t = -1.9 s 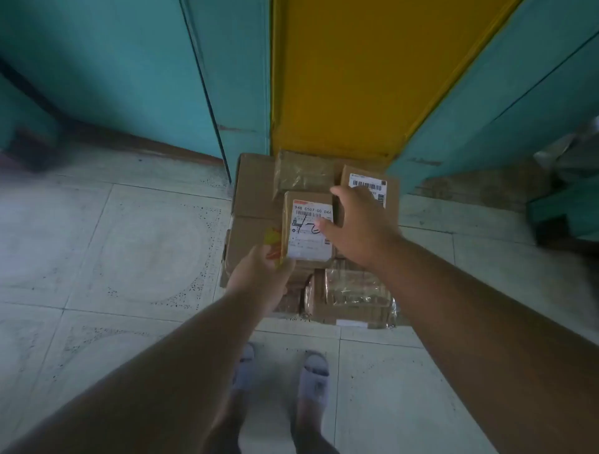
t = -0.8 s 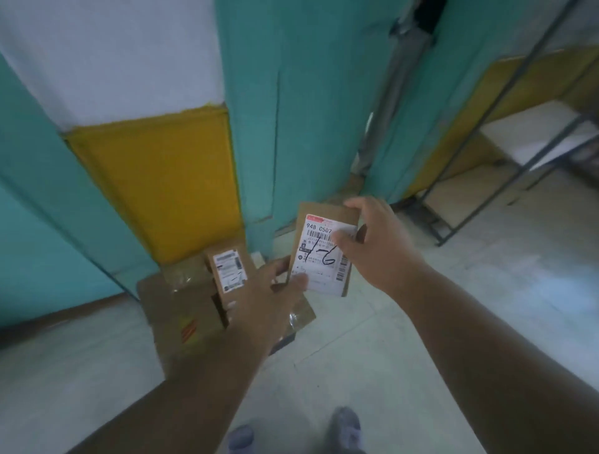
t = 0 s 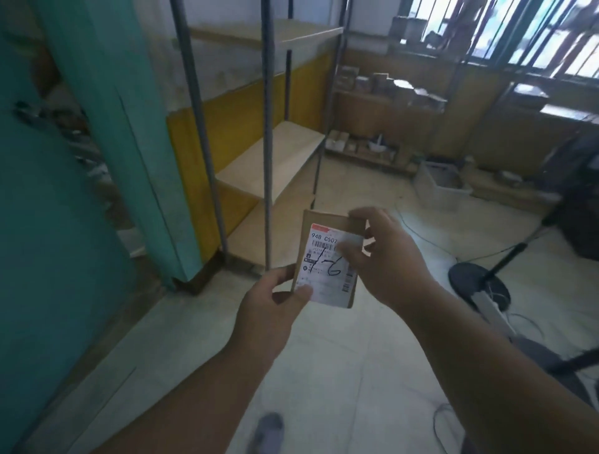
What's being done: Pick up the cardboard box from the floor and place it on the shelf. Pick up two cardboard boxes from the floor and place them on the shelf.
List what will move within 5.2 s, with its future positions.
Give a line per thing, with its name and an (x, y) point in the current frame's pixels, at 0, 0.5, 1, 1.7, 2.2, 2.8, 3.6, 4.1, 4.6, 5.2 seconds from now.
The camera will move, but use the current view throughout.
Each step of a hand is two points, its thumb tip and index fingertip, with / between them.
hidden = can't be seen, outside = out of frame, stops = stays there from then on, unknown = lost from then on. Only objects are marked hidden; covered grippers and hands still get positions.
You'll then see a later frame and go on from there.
small cardboard box with red-and-white label marked 1-6: (328, 259) (417, 143) (360, 71) (304, 3) (281, 10) outside hidden hidden hidden hidden
left hand: (311, 285)/(305, 271) (405, 157)/(395, 149) (359, 80)/(346, 83) (306, 0)/(297, 15) outside (298, 26)/(290, 23) (314, 223)/(302, 231) (124, 419)/outside outside outside
right hand: (341, 242)/(347, 214) (429, 126)/(434, 114) (363, 58)/(363, 44) outside outside/(260, 4) outside (329, 105)/(298, 81) (10, 323)/outside unknown

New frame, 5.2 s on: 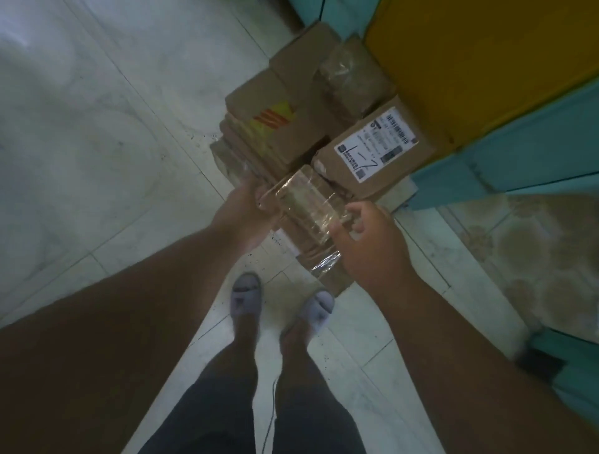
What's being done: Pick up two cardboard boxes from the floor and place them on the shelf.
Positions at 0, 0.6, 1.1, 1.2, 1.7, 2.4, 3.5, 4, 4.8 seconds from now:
tape-wrapped box with yellowish label marked 1-6: (310, 205) (297, 195) (267, 130) (277, 125) (259, 122) outside outside outside outside
small taped brown box marked 1-7: (354, 80) (354, 80) (354, 80) (342, 69) (331, 55) hidden hidden hidden hidden
left hand: (279, 200)/(269, 180) (256, 171)/(252, 162) (270, 134)/(260, 144) (276, 127)/(272, 139) (255, 119)/(255, 121) unknown
right hand: (333, 220)/(346, 204) (333, 179)/(340, 153) (325, 75)/(337, 60) (333, 81)/(362, 43) (325, 76)/(354, 34) unknown

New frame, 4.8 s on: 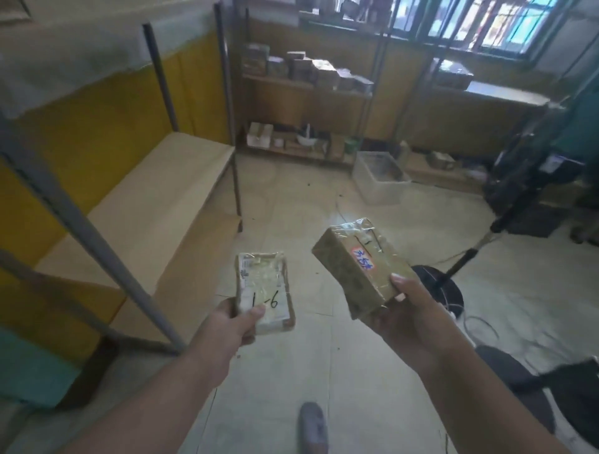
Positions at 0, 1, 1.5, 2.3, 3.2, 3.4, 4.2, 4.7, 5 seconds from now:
tape-wrapped box with yellowish label marked 1-6: (264, 292) (155, 251) (168, 264) (177, 245) outside outside outside outside outside
small taped brown box marked 1-7: (361, 267) (158, 197) (139, 228) (150, 190) (150, 190) (150, 190) hidden hidden hidden
left hand: (263, 308)/(259, 306) (170, 265)/(159, 276) (182, 280)/(172, 282) (187, 265)/(180, 263) (183, 45)/outside outside outside outside outside
right hand: (383, 280)/(370, 263) (168, 206)/(168, 213) (138, 244)/(142, 242) (155, 228)/(157, 233) outside outside outside outside unknown

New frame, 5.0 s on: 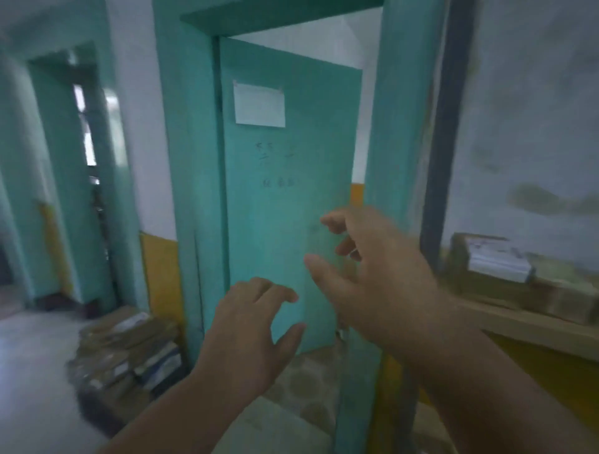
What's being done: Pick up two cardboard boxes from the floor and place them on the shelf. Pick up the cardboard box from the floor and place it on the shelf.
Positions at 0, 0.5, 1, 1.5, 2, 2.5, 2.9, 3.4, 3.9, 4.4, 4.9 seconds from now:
cardboard box with white label marked 1-7: (131, 326) (131, 326) (131, 326) (131, 326) (131, 326) (131, 326) (138, 314) (113, 263) (96, 272) (50, 379) outside
left hand: (303, 327)/(296, 304) (90, 337)/(91, 315) outside (57, 291)/(61, 284) (96, 293)/(100, 292) (118, 319)/(117, 321) (120, 322)/(121, 321) (102, 277)/(103, 276) (82, 283)/(95, 287) (45, 392)/(64, 392) outside
right hand: (305, 255)/(316, 220) (65, 264)/(83, 242) outside (56, 244)/(70, 240) (107, 259)/(117, 257) (136, 303)/(147, 300) (140, 310)/(155, 303) (116, 259)/(129, 249) (101, 267)/(120, 260) (49, 372)/(68, 369) outside

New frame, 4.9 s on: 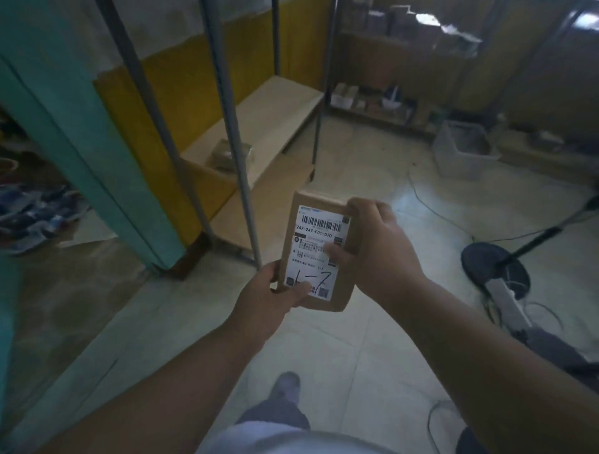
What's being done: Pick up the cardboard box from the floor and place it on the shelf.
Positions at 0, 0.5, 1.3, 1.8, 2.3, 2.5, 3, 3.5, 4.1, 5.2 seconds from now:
cardboard box with white label marked 1-7: (319, 251) (393, 149) (286, 106) (253, 120) (243, 133) (248, 127) stops
left hand: (306, 282)/(297, 264) (384, 163)/(384, 152) (296, 112)/(288, 114) (271, 119)/(270, 124) (268, 124)/(260, 135) (271, 122)/(260, 133) (317, 178)/(306, 181) (331, 329)/(321, 354) outside unknown
right hand: (328, 245)/(348, 201) (406, 134)/(423, 110) (292, 85)/(285, 67) (254, 104)/(240, 91) (255, 123)/(236, 116) (262, 116)/(244, 109) (312, 143)/(285, 141) (313, 285)/(267, 302) unknown

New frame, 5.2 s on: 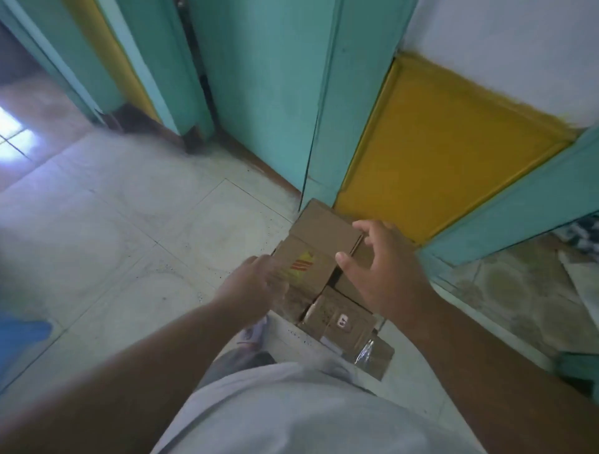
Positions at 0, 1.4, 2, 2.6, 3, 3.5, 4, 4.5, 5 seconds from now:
flat cardboard box marked 1-8: (325, 229) (328, 215) (324, 219) (551, 453) outside hidden hidden hidden hidden
left hand: (283, 278)/(281, 260) (299, 202)/(298, 201) (288, 183)/(280, 213) (489, 400)/(487, 359) outside outside unknown
right hand: (337, 251)/(353, 222) (358, 214)/(363, 215) (367, 224)/(382, 210) outside unknown

